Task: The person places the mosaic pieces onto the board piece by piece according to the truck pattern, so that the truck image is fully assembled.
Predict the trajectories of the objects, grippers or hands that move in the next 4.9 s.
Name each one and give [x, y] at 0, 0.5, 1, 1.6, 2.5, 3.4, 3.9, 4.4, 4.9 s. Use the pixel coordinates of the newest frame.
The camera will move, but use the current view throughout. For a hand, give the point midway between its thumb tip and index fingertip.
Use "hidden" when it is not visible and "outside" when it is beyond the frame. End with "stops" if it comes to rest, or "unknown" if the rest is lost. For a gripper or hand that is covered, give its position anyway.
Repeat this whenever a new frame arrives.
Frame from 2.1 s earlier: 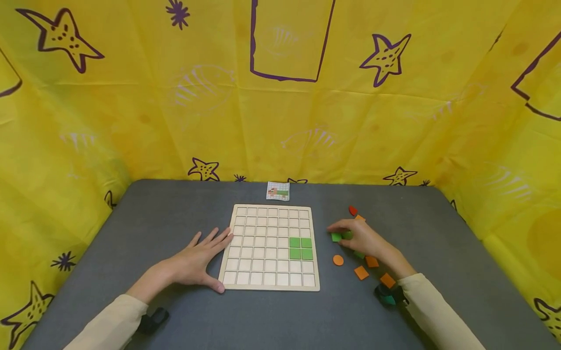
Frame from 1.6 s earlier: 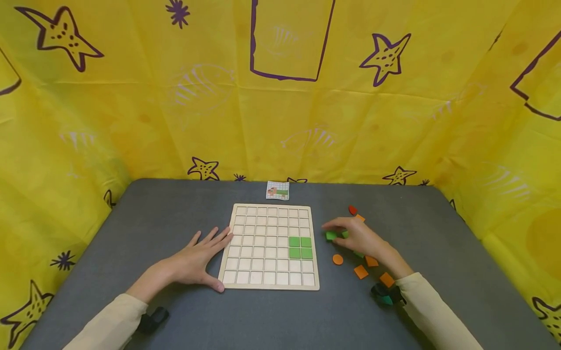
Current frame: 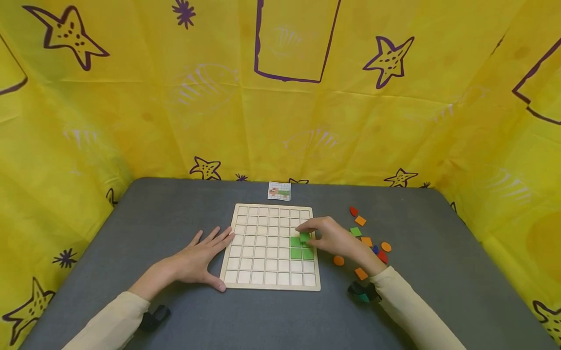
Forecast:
green square tile: [304, 237] [294, 241] [286, 241] stops
right hand: [298, 239] [288, 243] [279, 244] [275, 245] [277, 245] [307, 238] [322, 238] [338, 243] [349, 248]

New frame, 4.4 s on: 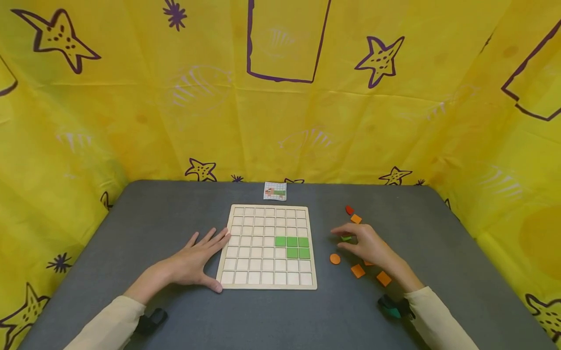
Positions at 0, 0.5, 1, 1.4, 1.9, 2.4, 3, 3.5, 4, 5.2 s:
green square tile: hidden hidden [356, 250] [356, 250] [345, 242] [333, 237] [320, 233] [312, 231] [298, 230] [275, 235]
right hand: [333, 242] [344, 246] [351, 252] [351, 252] [341, 244] [328, 238] [317, 235] [306, 234] [293, 233] [268, 238]

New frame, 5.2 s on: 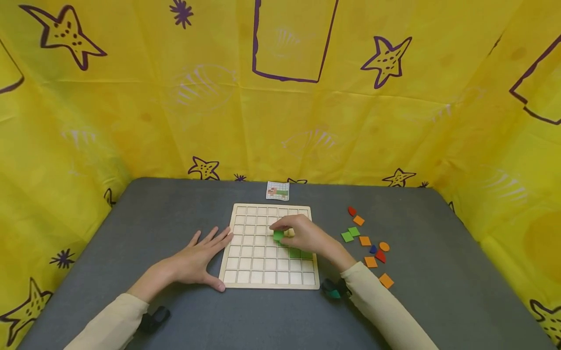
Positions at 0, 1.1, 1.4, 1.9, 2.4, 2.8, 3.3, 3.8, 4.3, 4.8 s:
right hand: [271, 237] [263, 243] [266, 242] [285, 237] [300, 235] [316, 233] [332, 235] [341, 237] stops

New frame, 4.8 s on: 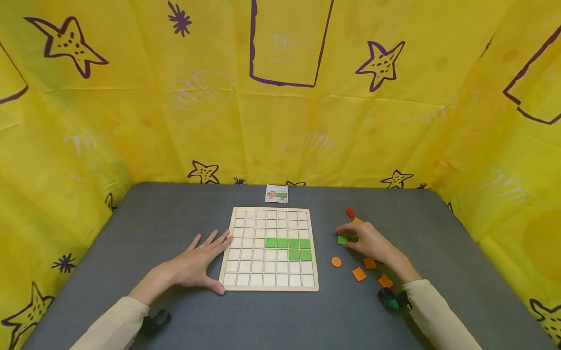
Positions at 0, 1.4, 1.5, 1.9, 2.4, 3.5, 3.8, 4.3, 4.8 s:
green square tile: [342, 239] [324, 237] [322, 237] [315, 238] [306, 242] [283, 252] stops
right hand: [337, 241] [319, 238] [317, 239] [309, 240] [300, 244] [276, 255] [274, 257] [274, 257] [288, 246]

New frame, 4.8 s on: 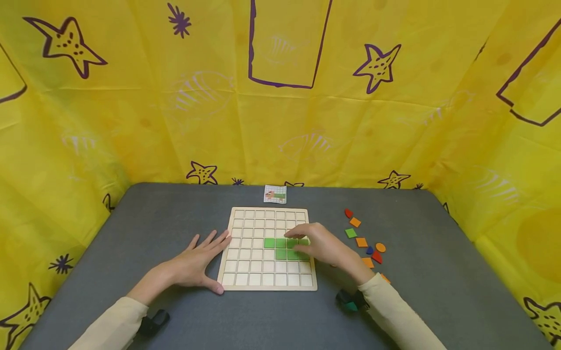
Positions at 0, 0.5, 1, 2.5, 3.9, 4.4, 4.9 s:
green square tile: [351, 232] [351, 232] hidden [350, 232] [333, 231] [323, 231] [312, 235]
right hand: [286, 246] [300, 241] [316, 236] [345, 234] [329, 232] [318, 233] [307, 237]

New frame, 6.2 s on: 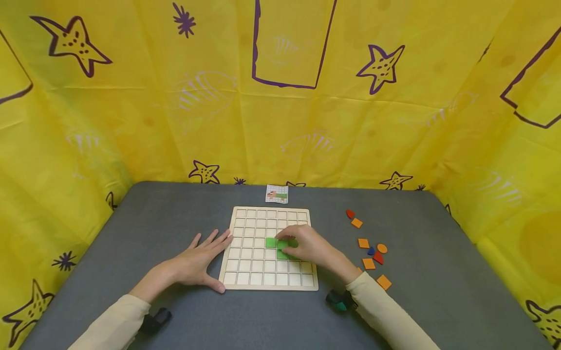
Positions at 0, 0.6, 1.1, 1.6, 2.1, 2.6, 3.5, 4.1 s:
green square tile: [282, 244] [273, 250] [270, 253] stops
right hand: [275, 248] [264, 253] [262, 256] [261, 256] [261, 256] [263, 255] [266, 258] [277, 257]

